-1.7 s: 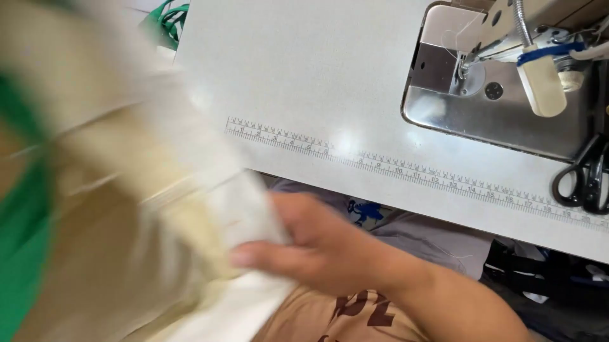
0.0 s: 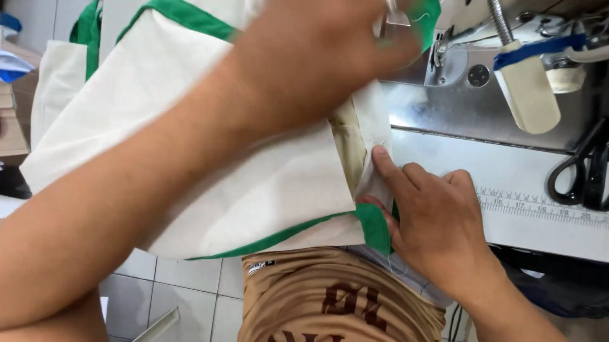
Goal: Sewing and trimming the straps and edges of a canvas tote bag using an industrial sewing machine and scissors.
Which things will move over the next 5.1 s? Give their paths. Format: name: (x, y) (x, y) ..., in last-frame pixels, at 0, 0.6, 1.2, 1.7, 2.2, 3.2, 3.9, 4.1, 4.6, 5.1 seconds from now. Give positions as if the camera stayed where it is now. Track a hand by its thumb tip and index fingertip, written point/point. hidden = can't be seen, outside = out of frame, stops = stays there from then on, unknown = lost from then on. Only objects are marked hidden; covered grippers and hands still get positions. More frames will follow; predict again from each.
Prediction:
white canvas tote bag with green straps and cream lining: (224, 143) (269, 78) (260, 85) (256, 81) (256, 91) (257, 114) (297, 124) (298, 119) (300, 151) (299, 108)
left hand: (380, 37)/(399, 39) (454, 99)/(429, 36) (422, 105)/(435, 28) (423, 102)/(440, 18) unknown
right hand: (367, 200)/(379, 149) (448, 148)/(449, 89) (424, 141)/(450, 94) (424, 136)/(450, 89) (461, 96)/(476, 73) (393, 207)/(390, 198) (435, 185)/(440, 187) (400, 177)/(430, 180) (432, 179)/(430, 186) (418, 195)/(417, 174)

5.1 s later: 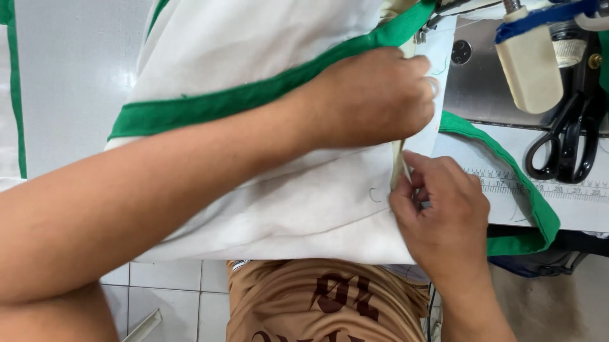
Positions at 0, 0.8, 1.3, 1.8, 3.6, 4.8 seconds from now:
white canvas tote bag with green straps and cream lining: (276, 95) (274, 106) (272, 113) (276, 109) (299, 121) (303, 121)
left hand: (407, 106)/(389, 120) (401, 146)/(393, 131) (399, 150)/(405, 114) (404, 147)/(407, 107) unknown
right hand: (407, 182)/(406, 161) (400, 191)/(395, 179) (413, 134)/(419, 85) (420, 143)/(430, 87) (427, 140)/(429, 94) (606, 119)/outside

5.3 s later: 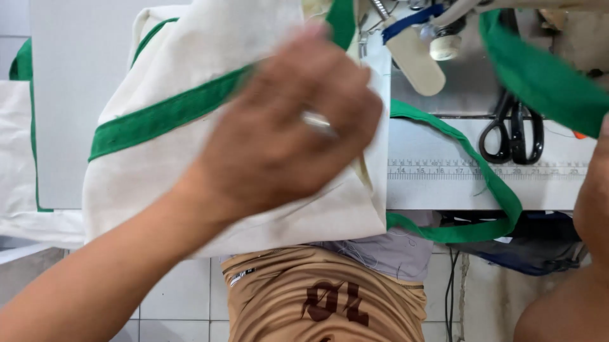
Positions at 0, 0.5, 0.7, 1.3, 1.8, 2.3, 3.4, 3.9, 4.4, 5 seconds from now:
loose green fabric strip: (511, 97) (463, 201) (416, 228) (390, 200) (447, 196) (420, 222) (400, 194) (395, 206) (388, 199) (373, 190)
left hand: (360, 100)/(362, 98) (456, 235)/(457, 199) (420, 200)/(411, 186) (380, 125)/(390, 130) (468, 222)/(462, 179) (357, 221)/(335, 241) (394, 166)/(384, 155) (404, 186)/(408, 152) (389, 166)/(392, 152) (378, 133)/(382, 141)

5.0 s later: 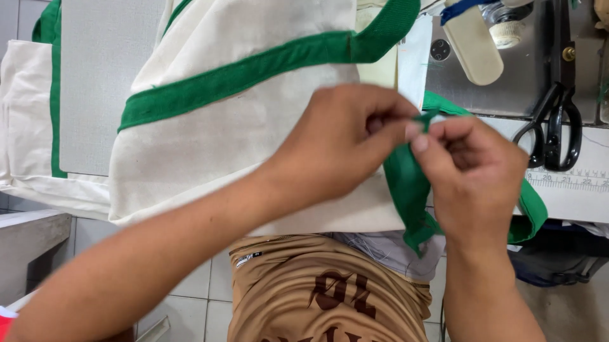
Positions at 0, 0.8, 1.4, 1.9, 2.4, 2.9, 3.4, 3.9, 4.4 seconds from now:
white canvas tote bag with green straps and cream lining: (266, 105) (262, 95) (256, 99) (253, 101) (256, 102) (261, 101) (262, 103) (264, 102) (266, 99)
loose green fabric strip: (407, 185) (388, 158) (392, 153) stops
left hand: (413, 128)/(415, 136) (363, 72)/(364, 87) (374, 96)/(374, 84) (360, 88)/(377, 87) (373, 83)/(383, 76) (386, 90)/(382, 69) (386, 94)/(386, 72) (383, 92)/(393, 74) (383, 99)/(386, 81)
right hand: (418, 134)/(428, 138) (400, 87)/(397, 102) (424, 81)/(418, 93) (417, 79)/(415, 91) (413, 87)/(414, 93) (413, 90)/(412, 80) (410, 100)/(405, 84) (405, 113)/(395, 106) (437, 81)/(433, 78)

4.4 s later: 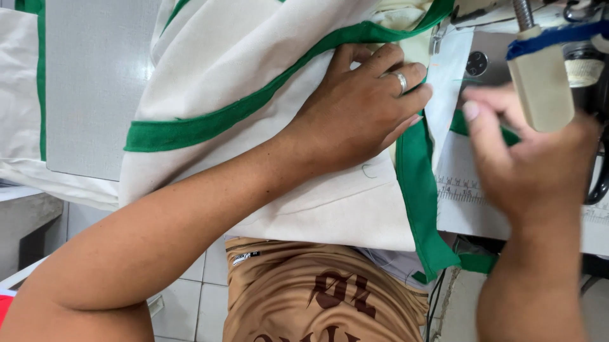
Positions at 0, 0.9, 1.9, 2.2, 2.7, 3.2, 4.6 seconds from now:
white canvas tote bag with green straps and cream lining: (281, 109) (281, 111) (279, 110) (279, 108) (277, 107) (279, 104) (281, 94)
loose green fabric strip: (416, 181) (416, 180) (413, 182) (416, 181) (413, 180) (414, 176) (428, 156)
left hand: (409, 115)/(416, 96) (415, 118)/(413, 97) (415, 114)/(419, 93) (413, 110)/(416, 95) (404, 109)/(412, 104) (412, 113)/(421, 95) (417, 95)/(424, 85)
right hand: (474, 101)/(470, 96) (414, 129)/(432, 103) (428, 134)/(425, 114) (445, 105)/(452, 78) (426, 132)/(443, 87) (429, 129)/(442, 81) (445, 111)/(441, 80)

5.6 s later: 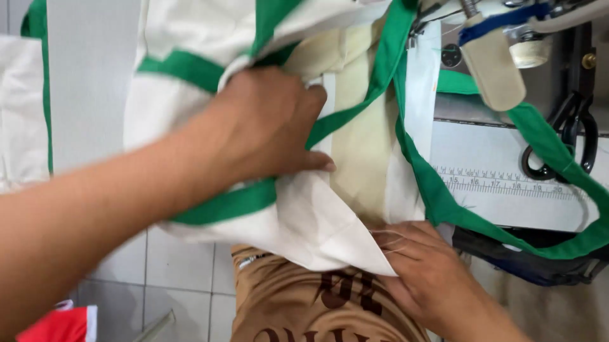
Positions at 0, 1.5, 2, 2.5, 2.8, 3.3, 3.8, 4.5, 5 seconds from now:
white canvas tote bag with green straps and cream lining: (285, 123) (285, 145) (282, 136) (276, 136) (275, 135) stops
loose green fabric strip: (411, 152) (385, 158) (388, 166) (383, 158) (383, 158) (389, 157) (384, 164) stops
left hand: (330, 167)/(302, 109) (364, 222)/(346, 228) (378, 185)/(377, 152) (369, 160)/(376, 126) (374, 169)/(390, 108) (372, 172)/(378, 136) (376, 163)/(396, 133) (376, 179)/(396, 125) (379, 182)/(400, 127)
right hand: (375, 267)/(368, 255) (405, 287)/(397, 278) (410, 168)/(424, 169) (405, 158)/(416, 157) (399, 154)/(412, 161) (410, 165)/(407, 158) (405, 180)/(394, 162) (405, 182)/(398, 160) (398, 184)/(393, 168)

